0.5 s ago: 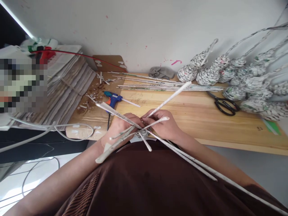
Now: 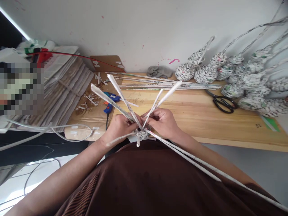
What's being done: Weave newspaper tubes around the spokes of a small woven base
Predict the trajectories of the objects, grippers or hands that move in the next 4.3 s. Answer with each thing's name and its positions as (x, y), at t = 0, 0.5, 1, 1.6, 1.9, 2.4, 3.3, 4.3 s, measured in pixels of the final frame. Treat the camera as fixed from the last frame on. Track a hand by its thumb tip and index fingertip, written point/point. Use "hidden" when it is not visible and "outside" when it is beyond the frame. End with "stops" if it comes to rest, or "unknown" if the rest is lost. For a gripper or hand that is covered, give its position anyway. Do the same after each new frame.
small woven newspaper base with spokes: (142, 133) (143, 133) (139, 126) (140, 126) (140, 125) (137, 124) (138, 125) (138, 129)
left hand: (140, 123)/(140, 124) (139, 124)/(141, 125) (135, 119)/(135, 121) (135, 118)/(135, 120) (134, 119)/(137, 119) (133, 117)/(133, 118) (128, 124)/(130, 117) (139, 125)/(136, 123)
right hand: (142, 119)/(142, 120) (145, 115)/(144, 115) (153, 121)/(152, 124) (157, 115)/(155, 116) (144, 122)/(143, 119) (137, 117)/(139, 119) (139, 117)/(140, 117) (140, 119)/(140, 121)

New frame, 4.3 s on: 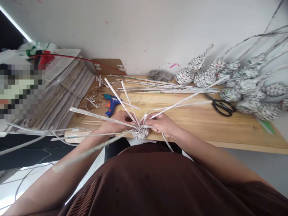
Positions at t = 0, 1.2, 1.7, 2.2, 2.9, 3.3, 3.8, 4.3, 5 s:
small woven newspaper base with spokes: (140, 132) (142, 133) (143, 134) (144, 132) (143, 133) (145, 134) (147, 138) (144, 136) (141, 131)
left hand: (142, 128)/(139, 126) (141, 129)/(138, 126) (142, 129)/(140, 127) (141, 127)/(140, 127) (139, 128)/(139, 127) (140, 129)/(140, 129) (144, 128)/(145, 129) (145, 126)/(142, 126) (139, 124)/(138, 124)
right hand: (142, 122)/(143, 124) (148, 131)/(143, 130) (142, 128)/(143, 129) (143, 122)/(147, 124) (146, 123)/(142, 127) (145, 119)/(148, 125) (145, 120)/(146, 125) (142, 121)/(138, 121) (147, 124)/(144, 124)

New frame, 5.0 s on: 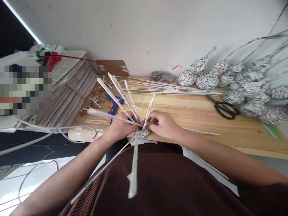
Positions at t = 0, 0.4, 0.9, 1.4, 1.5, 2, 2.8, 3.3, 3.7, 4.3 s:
small woven newspaper base with spokes: (142, 131) (142, 133) (141, 134) (141, 134) (140, 134) (141, 134) (141, 136) (141, 140) stops
left hand: (140, 124)/(139, 124) (141, 125)/(138, 125) (142, 127)/(139, 126) (139, 128)/(138, 126) (139, 128)/(138, 126) (141, 126)/(138, 128) (139, 127)/(141, 129) (141, 131)/(141, 132) (142, 131)/(141, 130) (142, 133)/(138, 132)
right hand: (148, 124)/(145, 124) (147, 125)/(145, 125) (146, 126)/(145, 128) (138, 130)/(141, 127) (139, 130)/(142, 128) (145, 126)/(146, 127) (147, 127)/(143, 125) (144, 122)/(146, 123) (147, 127)/(151, 126) (141, 135)/(139, 131)

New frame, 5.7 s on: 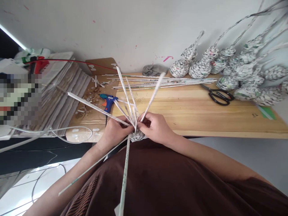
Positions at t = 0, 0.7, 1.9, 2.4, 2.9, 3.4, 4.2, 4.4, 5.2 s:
small woven newspaper base with spokes: (137, 134) (137, 134) (138, 136) (139, 137) (138, 138) (137, 139) (137, 139) (138, 136) (135, 125)
left hand: (136, 127)/(133, 127) (137, 127)/(138, 127) (137, 122)/(134, 128) (138, 125)/(136, 128) (138, 131)/(139, 127) (137, 132)/(137, 131) (140, 131)/(139, 125) (138, 127)/(139, 122) (131, 117)/(134, 116)
right hand: (137, 125)/(139, 124) (137, 119)/(140, 121) (144, 133)/(142, 131) (148, 133)/(143, 134) (145, 133)/(142, 135) (146, 140)/(142, 138) (147, 140)/(143, 139) (145, 133)/(146, 130) (137, 117)/(133, 117)

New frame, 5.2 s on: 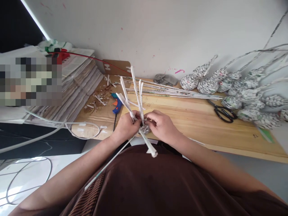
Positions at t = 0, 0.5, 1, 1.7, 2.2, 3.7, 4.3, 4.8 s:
left hand: (141, 120)/(143, 119) (142, 121)/(144, 119) (143, 122)/(144, 120) (145, 123)/(145, 123) (147, 125)/(146, 124) (149, 123)/(150, 124) (144, 119)/(145, 119) (143, 118)/(145, 120)
right hand: (147, 121)/(143, 120) (149, 121)/(148, 122) (149, 121)/(149, 122) (152, 121)/(150, 121) (149, 123)/(149, 122) (154, 132)/(152, 128) (153, 131)/(149, 133) (148, 125)/(149, 127)

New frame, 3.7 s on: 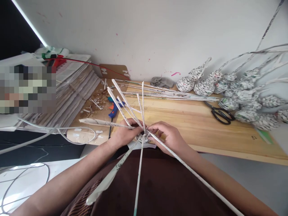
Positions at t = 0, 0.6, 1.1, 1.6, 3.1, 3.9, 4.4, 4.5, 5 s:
small woven newspaper base with spokes: (142, 137) (140, 135) (141, 134) (141, 136) (138, 130) stops
left hand: (145, 127)/(146, 128) (140, 122)/(141, 123) (139, 122)/(141, 124) (142, 128)/(141, 126) (132, 132)/(135, 124) (135, 134)/(135, 123) (143, 141)/(140, 125) (144, 142)/(141, 127) (134, 124)/(134, 122)
right hand: (150, 136)/(148, 131) (149, 135)/(145, 137) (144, 128)/(146, 130) (144, 130)/(144, 128) (140, 124)/(139, 124) (141, 124)/(139, 124) unknown

